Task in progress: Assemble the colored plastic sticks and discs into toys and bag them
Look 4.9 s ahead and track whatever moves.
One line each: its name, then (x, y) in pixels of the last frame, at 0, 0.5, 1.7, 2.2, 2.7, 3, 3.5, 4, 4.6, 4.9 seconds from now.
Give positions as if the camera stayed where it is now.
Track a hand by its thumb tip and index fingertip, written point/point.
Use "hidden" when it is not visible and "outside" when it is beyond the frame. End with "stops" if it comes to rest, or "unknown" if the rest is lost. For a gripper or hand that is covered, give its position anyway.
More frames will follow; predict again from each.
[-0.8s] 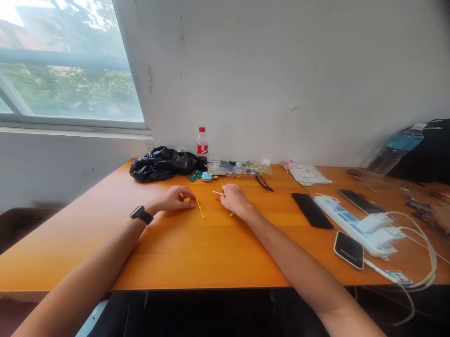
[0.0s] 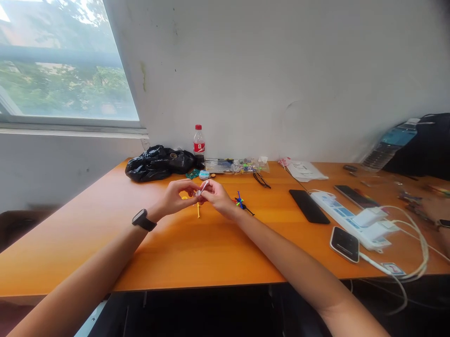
white plastic stick: (204, 186) (202, 191) (206, 209) stops
white plastic disc: (198, 193) (192, 198) (182, 205) stops
red plastic stick: hidden hidden hidden (221, 195) (207, 183) (205, 190) (202, 192) (205, 193) (208, 199) (207, 202)
red plastic disc: hidden hidden hidden hidden (205, 191) (202, 197) (200, 198) (199, 198) (179, 212) (179, 212)
left hand: (203, 197)/(202, 194) (196, 203)/(193, 202) (182, 209)/(183, 204) (182, 209)/(184, 201) (199, 193)/(198, 183) (204, 197)/(205, 192) (197, 202)/(201, 202) (200, 199)/(200, 197) (179, 220)/(180, 215) (179, 218)/(179, 214)
right hand: (199, 193)/(203, 190) (201, 199)/(198, 197) (203, 197)/(203, 200) (226, 202)/(226, 199) (206, 189)/(208, 185) (202, 194)/(204, 189) (198, 200)/(200, 197) (201, 193)/(202, 189) (203, 203)/(204, 199) (201, 208)/(200, 205)

